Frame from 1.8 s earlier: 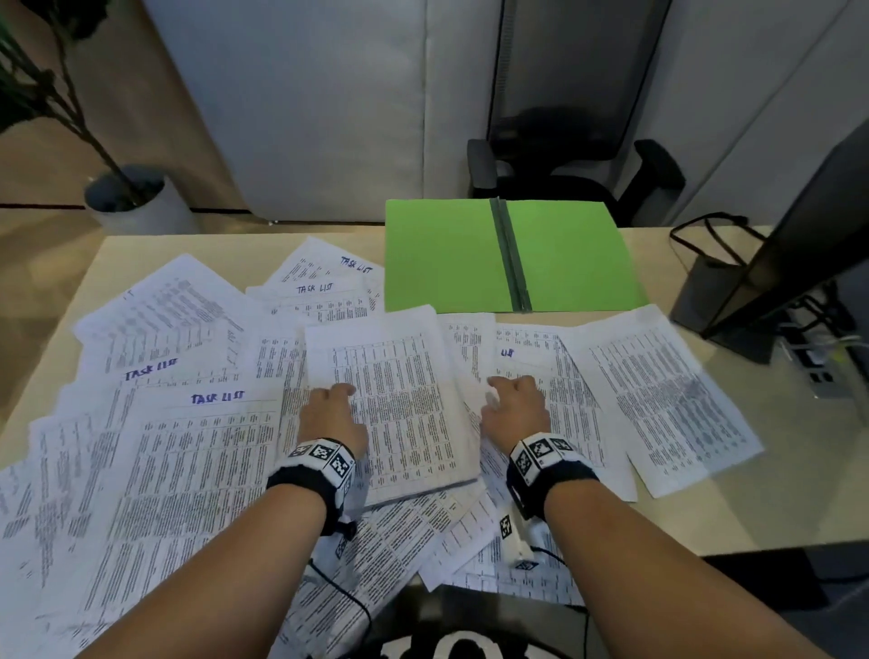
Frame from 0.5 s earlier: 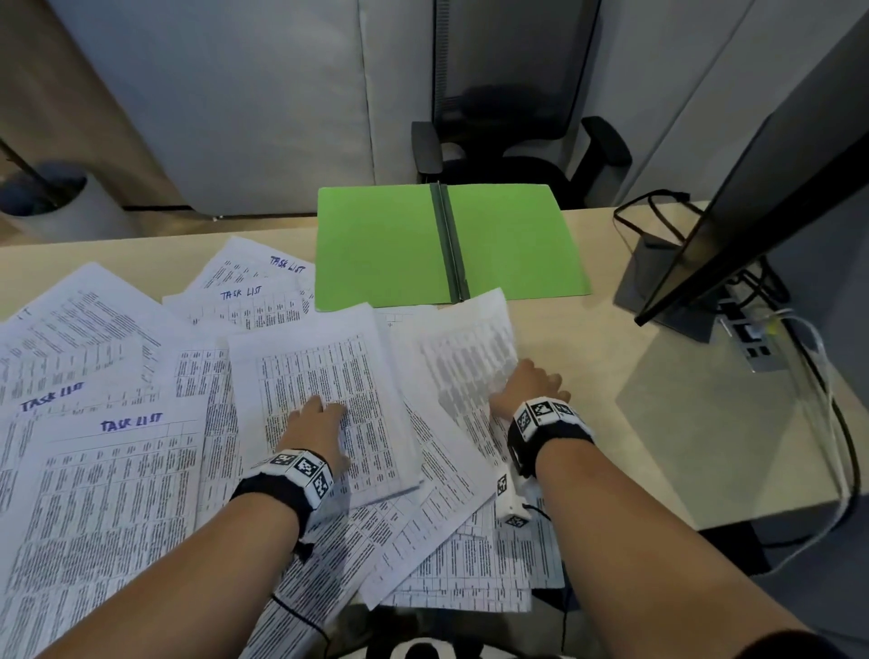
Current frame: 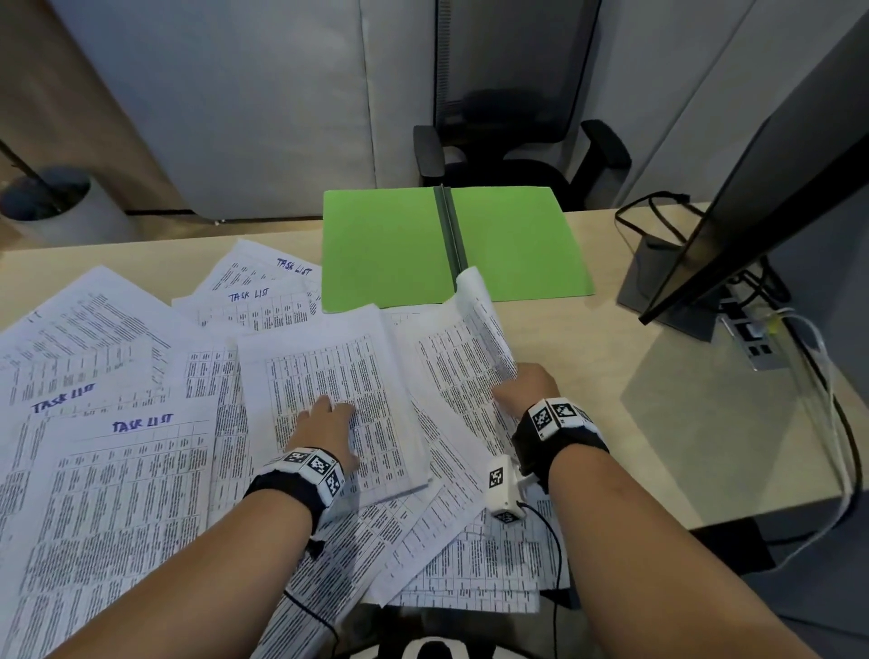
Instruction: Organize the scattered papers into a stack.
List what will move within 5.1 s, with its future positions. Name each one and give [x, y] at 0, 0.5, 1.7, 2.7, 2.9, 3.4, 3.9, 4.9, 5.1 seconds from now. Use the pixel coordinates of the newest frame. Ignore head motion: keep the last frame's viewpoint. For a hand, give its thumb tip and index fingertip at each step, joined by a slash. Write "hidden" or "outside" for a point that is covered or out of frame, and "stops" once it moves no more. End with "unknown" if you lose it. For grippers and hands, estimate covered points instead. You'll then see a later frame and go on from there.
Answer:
stack of printed papers: [334, 405] [331, 405] [271, 393] [319, 368] [296, 334] [282, 344] [336, 421] [279, 331] [287, 329]
printed table sheet: [462, 356] [450, 281] [344, 393] hidden hidden hidden hidden hidden hidden
left hand: [357, 460]/[350, 407] [359, 463]/[351, 412] [239, 451]/[228, 439] [219, 406]/[219, 394] [201, 350]/[229, 356] [229, 410]/[207, 371] [251, 455]/[251, 425] [243, 381]/[237, 365] [221, 355]/[201, 321]
right hand: [504, 388]/[497, 385] [531, 327]/[515, 307] [387, 346]/[402, 347] [399, 362]/[399, 359] [372, 348]/[365, 328] [368, 378]/[367, 335] [409, 417]/[418, 389] [391, 366]/[379, 345] [381, 351]/[381, 300]

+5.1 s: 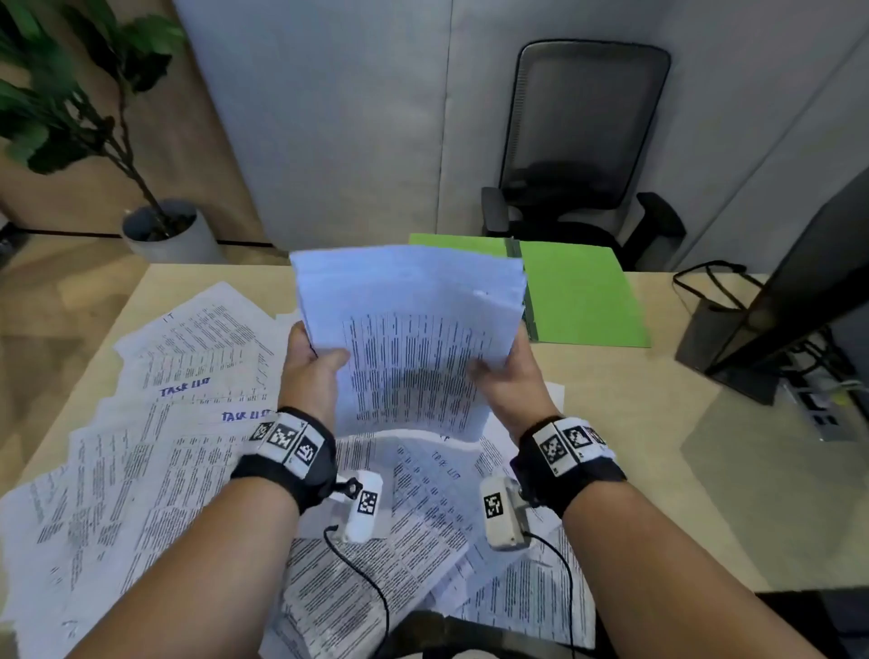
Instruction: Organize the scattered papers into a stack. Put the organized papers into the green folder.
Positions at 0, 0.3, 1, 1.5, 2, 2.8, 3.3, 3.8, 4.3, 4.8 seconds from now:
stack of printed papers: [410, 340] [408, 368] [486, 400] [591, 440] [609, 435] [644, 434] stops
papers headed TASK LIST: [197, 500] [197, 500] [197, 500] [197, 500] [197, 500] [197, 500] [197, 500] [233, 504] [269, 507] [320, 504]
left hand: [349, 357]/[340, 327] [351, 387]/[333, 349] [430, 422]/[418, 400] [433, 495]/[436, 428] [435, 492]/[437, 427] [436, 493]/[435, 428] [401, 496]/[393, 428] [257, 465]/[209, 410] [300, 472]/[235, 428] [306, 472]/[262, 421]
right hand: [474, 370]/[481, 326] [471, 391]/[482, 341] [559, 418]/[553, 413] [668, 460]/[661, 450] [537, 439]/[539, 409] [555, 448]/[553, 420] [498, 480]/[508, 424] [482, 477]/[502, 420] [499, 475]/[515, 429] [511, 460]/[508, 418]

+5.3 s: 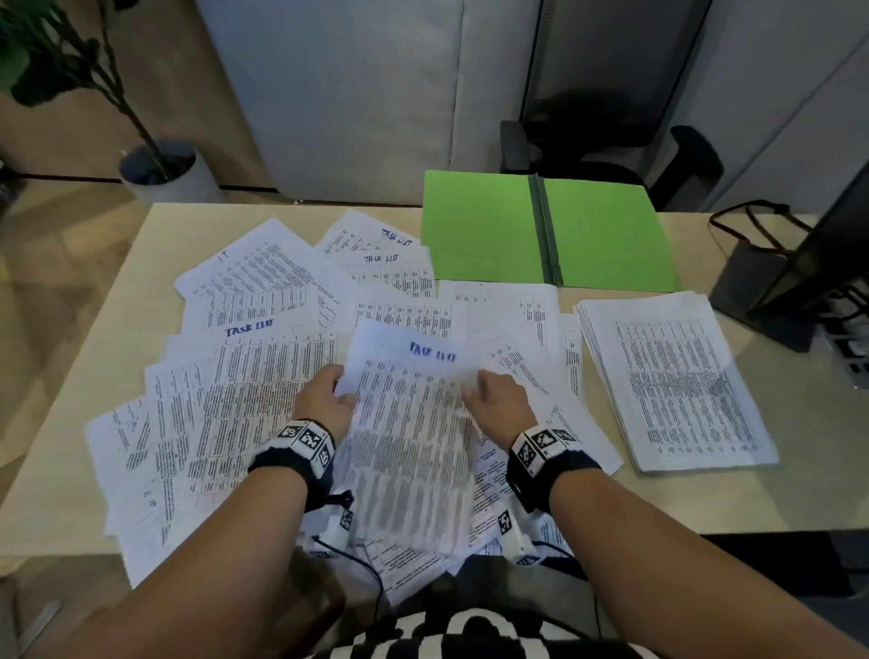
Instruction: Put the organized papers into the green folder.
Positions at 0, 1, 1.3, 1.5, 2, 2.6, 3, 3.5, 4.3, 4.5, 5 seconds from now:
papers headed TASK LIST: [410, 438] [446, 382] [418, 371] [401, 383] [398, 415] [396, 420] [388, 313] [412, 333] [458, 374] [460, 371] [440, 381]
sheet headed TASK LIST: [244, 408] [241, 395] [226, 394] [226, 394] [239, 395] [218, 388] [218, 388] [239, 403] [265, 384] [349, 356] [360, 357]
left hand: [349, 393]/[344, 372] [317, 415]/[257, 380] [285, 399]/[263, 380] [304, 384]/[290, 372] [289, 423]/[212, 396] [321, 381]/[305, 382] [311, 302]/[304, 279] [335, 396]/[309, 371] [322, 381]/[315, 338] [392, 349]/[382, 316] [362, 344]/[338, 355]
right hand: [463, 391]/[472, 391] [497, 368]/[508, 378] [469, 351]/[483, 358] [451, 364]/[461, 368] [449, 386]/[451, 385] [457, 387]/[453, 385] [450, 315]/[456, 299] [460, 327]/[455, 323] [504, 373]/[506, 364] [499, 368]/[499, 361] [477, 374]/[485, 369]

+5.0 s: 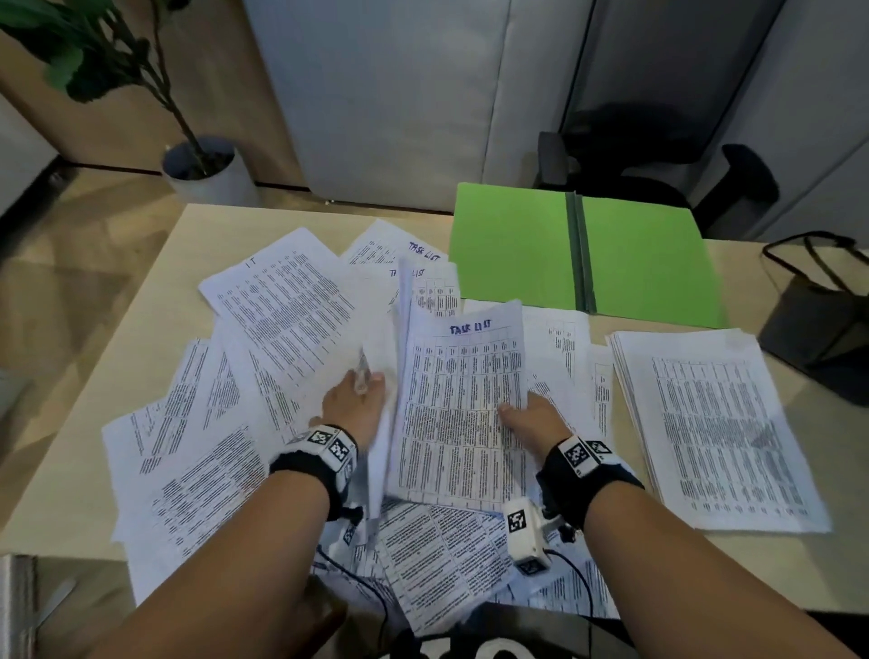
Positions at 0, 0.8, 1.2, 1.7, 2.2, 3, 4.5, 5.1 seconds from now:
papers headed TASK LIST: [459, 408] [462, 407] [448, 406] [420, 419] [470, 412] [444, 427] [440, 333] [457, 323]
sheet headed TASK LIST: [377, 380] [355, 372] [311, 382] [316, 384] [378, 405] hidden hidden hidden
left hand: [380, 367]/[356, 373] [364, 279]/[356, 268] [271, 384]/[246, 366] [278, 381]/[237, 340] [317, 361]/[309, 352] [357, 398]/[343, 355] [372, 351]/[356, 298] [383, 364]/[382, 342]
right hand: [498, 405]/[507, 399] [515, 397]/[538, 385] [493, 402]/[518, 395] [476, 416]/[477, 406] [481, 408]/[480, 405] [498, 408]/[504, 402] [522, 349]/[534, 300] [539, 367]/[533, 357]

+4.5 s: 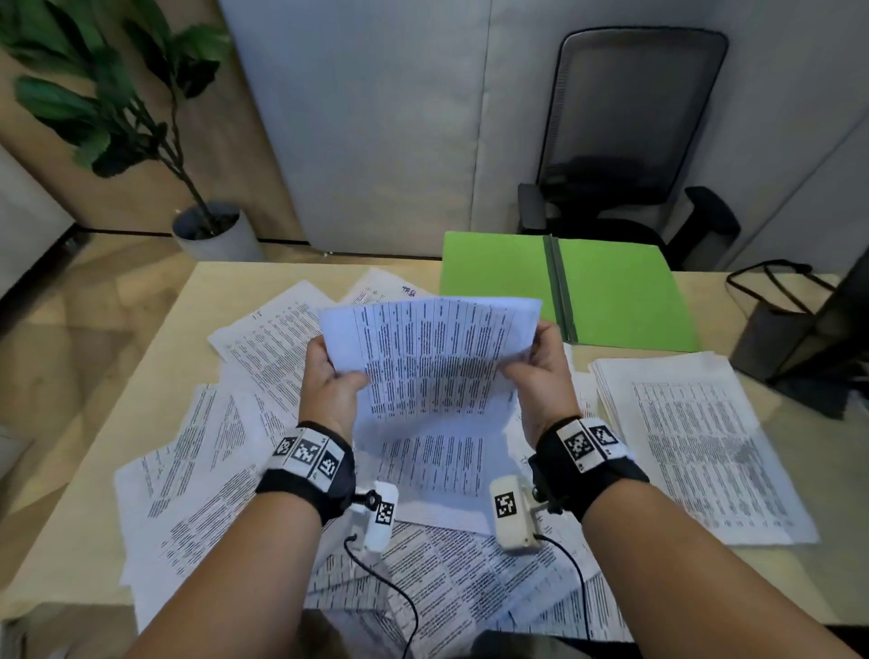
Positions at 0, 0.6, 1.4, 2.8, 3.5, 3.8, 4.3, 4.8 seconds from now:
papers headed TASK LIST: [429, 364] [446, 356] [689, 442] [681, 438] stops
bundle of printed sheets: [434, 476] [434, 476] [434, 476] [434, 476] [443, 439] [442, 419] [448, 421] [414, 444]
left hand: [369, 383]/[354, 336] [380, 397]/[379, 377] [639, 471]/[633, 435] [529, 446]/[517, 418] [400, 481]/[378, 425] [397, 425]/[400, 417] [405, 414]/[366, 384] [359, 416]/[359, 415]
right hand: [504, 376]/[510, 331] [523, 393]/[517, 384] [777, 456]/[771, 434] [624, 450]/[610, 429] [489, 445]/[518, 415] [496, 426]/[507, 400] [500, 425]/[505, 417] [508, 458]/[524, 418]

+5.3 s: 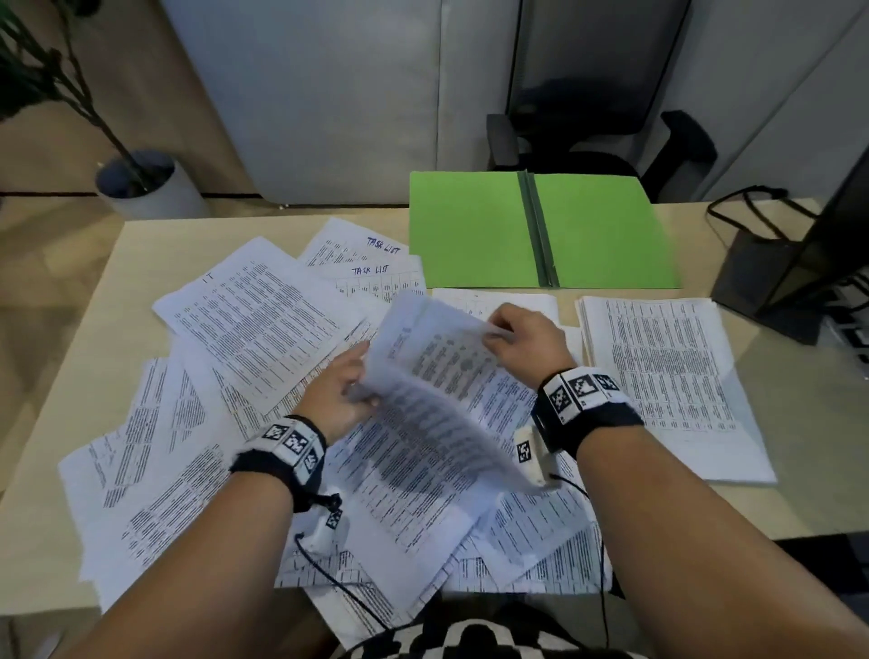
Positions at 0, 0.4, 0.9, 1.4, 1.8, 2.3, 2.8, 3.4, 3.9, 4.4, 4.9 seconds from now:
bundle of printed sheets: [428, 421] [399, 374] [422, 412] [426, 397] [386, 347] [399, 418] [414, 402] [395, 369] [376, 368] [408, 403] [385, 324]
printed sheet headed IT: [258, 321] [258, 321] [258, 321] [258, 321] [258, 321] [256, 311] [263, 316] [310, 353] hidden hidden hidden
printed table sheet: hidden hidden hidden hidden hidden hidden hidden [242, 359] [242, 359] [275, 368] hidden
left hand: [386, 402]/[391, 372] [341, 351]/[320, 335] [323, 387]/[311, 351] [352, 331]/[354, 325] [308, 321]/[295, 309] [274, 385]/[218, 347] [270, 391]/[219, 351] [295, 434]/[289, 389] [287, 392]/[290, 380] [232, 410]/[220, 389] [279, 355]/[293, 347]
right hand: [485, 334]/[488, 336] [497, 317]/[513, 274] [484, 364]/[487, 363] [479, 359]/[477, 358] [441, 349]/[444, 333] [457, 390]/[463, 387] [469, 380]/[472, 370] [451, 358]/[453, 364] [426, 364]/[436, 352] [466, 387]/[466, 376] [443, 341]/[446, 319]

